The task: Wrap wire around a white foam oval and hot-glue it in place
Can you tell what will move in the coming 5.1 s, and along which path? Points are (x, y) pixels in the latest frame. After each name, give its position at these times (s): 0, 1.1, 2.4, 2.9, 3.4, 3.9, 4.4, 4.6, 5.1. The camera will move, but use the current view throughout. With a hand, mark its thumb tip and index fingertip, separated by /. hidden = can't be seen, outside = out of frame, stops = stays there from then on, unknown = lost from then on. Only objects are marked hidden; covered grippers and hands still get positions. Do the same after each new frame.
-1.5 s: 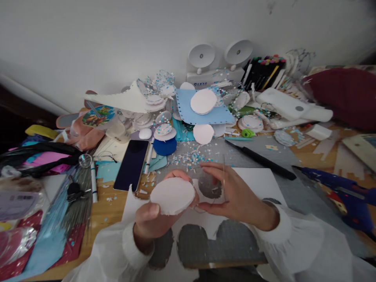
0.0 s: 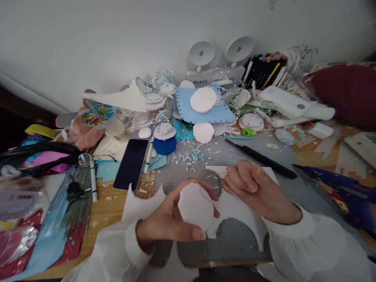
white foam oval: (196, 207) (195, 198) (194, 207) (193, 200) (193, 203) (193, 201) (192, 204) (193, 205) (195, 202)
thin metal wire: (214, 201) (220, 210) (216, 199) stops
left hand: (205, 242)/(211, 191) (208, 232)/(203, 181) (215, 260)/(207, 186) (211, 243)/(200, 173) (214, 241)/(202, 185) (212, 240)/(200, 175) (213, 237)/(202, 187) (213, 238)/(202, 188) (215, 235)/(197, 173)
right hand: (253, 168)/(254, 190) (205, 221)/(222, 205) (204, 227)/(208, 199) (205, 222)/(207, 195) (204, 224)/(206, 195) (207, 219)/(206, 196) (207, 221)/(204, 195) (207, 222)/(206, 196) (207, 221)/(207, 196)

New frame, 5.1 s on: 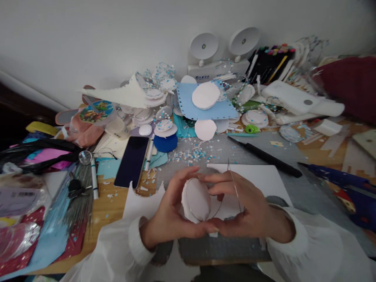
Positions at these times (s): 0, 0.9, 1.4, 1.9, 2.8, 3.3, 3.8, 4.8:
white foam oval: (196, 201) (168, 167) (168, 170) (188, 205) (193, 191) (193, 189) (193, 194) (202, 201)
thin metal wire: (222, 201) (209, 172) hidden hidden hidden (209, 138) stops
blue hot glue gun: (347, 186) (347, 186) (347, 186) (310, 174) (262, 159) (268, 179) (265, 179) (267, 183)
left hand: (217, 235)/(199, 171) (172, 164)/(170, 156) (158, 170)/(171, 149) (168, 196)/(195, 175) (176, 182)/(199, 171) (175, 180)/(201, 174) (175, 188)/(200, 176) (189, 198)/(207, 181)
right hand: (209, 221)/(210, 195) (214, 176)/(218, 178) (277, 190)/(287, 179) unknown

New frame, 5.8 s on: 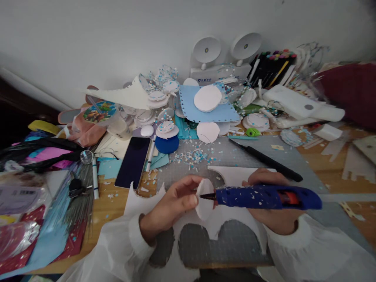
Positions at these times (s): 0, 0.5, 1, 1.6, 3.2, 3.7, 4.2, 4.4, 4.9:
white foam oval: (204, 199) (204, 198) (203, 196) (196, 189) (204, 196) (205, 202) (201, 198) (201, 199) (197, 196)
blue hot glue gun: (268, 197) (267, 202) (267, 205) (263, 202) hidden (272, 197) (273, 192) stops
left hand: (197, 199)/(210, 186) (195, 197)/(207, 185) (192, 193)/(205, 183) (182, 177)/(204, 177) (194, 193)/(205, 184) (197, 200)/(211, 187) (188, 198)/(207, 182) (187, 197)/(205, 179) (180, 193)/(203, 179)

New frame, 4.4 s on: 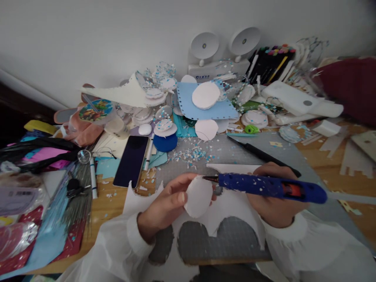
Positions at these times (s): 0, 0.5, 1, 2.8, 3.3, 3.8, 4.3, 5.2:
white foam oval: (199, 197) (195, 195) (190, 191) (190, 189) (188, 188) (183, 180) (170, 174) (169, 192)
thin metal wire: (209, 139) (209, 139) (209, 139) (209, 139) (209, 139) (208, 143) (207, 146) (220, 152)
blue hot glue gun: (272, 187) (271, 187) (270, 187) hidden (343, 155) (338, 159) (331, 164) (331, 164)
left hand: (184, 195)/(203, 177) (178, 192)/(201, 177) (171, 186)/(200, 173) (172, 183)/(198, 173) (171, 181)/(196, 172) (165, 171)/(188, 166) (153, 162)/(175, 161) (142, 180)/(185, 171)

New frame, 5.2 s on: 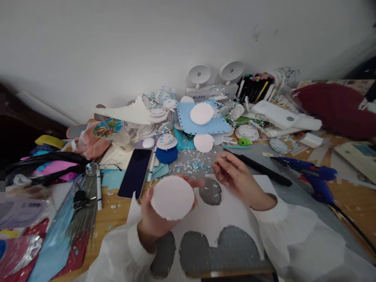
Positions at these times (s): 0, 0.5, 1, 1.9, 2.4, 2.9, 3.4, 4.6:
white foam oval: (173, 197) (169, 197) (169, 200) (169, 196) (185, 206) (189, 212) (190, 212) (189, 209)
thin metal wire: (214, 163) (207, 168) (205, 175) (201, 190) (219, 190) (216, 194) (211, 193) (204, 191)
left hand: (151, 187)/(186, 180) (145, 187)/(176, 180) (147, 190)/(180, 184) (145, 187)/(177, 179) (169, 183)/(203, 195) (172, 188)/(207, 200) (173, 188)/(207, 201) (171, 187)/(204, 194)
right hand: (217, 160)/(220, 165) (207, 166)/(210, 168) (220, 167)/(212, 174) (209, 192)/(211, 200) (252, 161)/(258, 185) (244, 163)/(252, 184) (242, 163)/(243, 185) (235, 174)/(238, 196)

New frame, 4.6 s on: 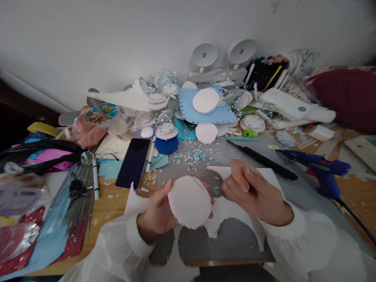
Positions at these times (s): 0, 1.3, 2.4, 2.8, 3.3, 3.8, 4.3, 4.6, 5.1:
white foam oval: (190, 202) (189, 202) (191, 202) (189, 199) (188, 192) stops
thin metal wire: (213, 186) (223, 184) (218, 185) (216, 188) (201, 202) (190, 206) (179, 208) stops
left hand: (170, 179)/(207, 187) (171, 181)/(208, 190) (173, 181)/(209, 188) (171, 178)/(206, 185) (171, 178)/(199, 176) (171, 180)/(194, 173) stops
right hand: (244, 166)/(244, 189) (260, 153)/(264, 177) (252, 157)/(254, 180) (249, 170)/(249, 190) (226, 222)/(232, 225) (209, 230)/(220, 230) (205, 228)/(218, 230) (204, 226)/(219, 230) (204, 221)/(218, 223)

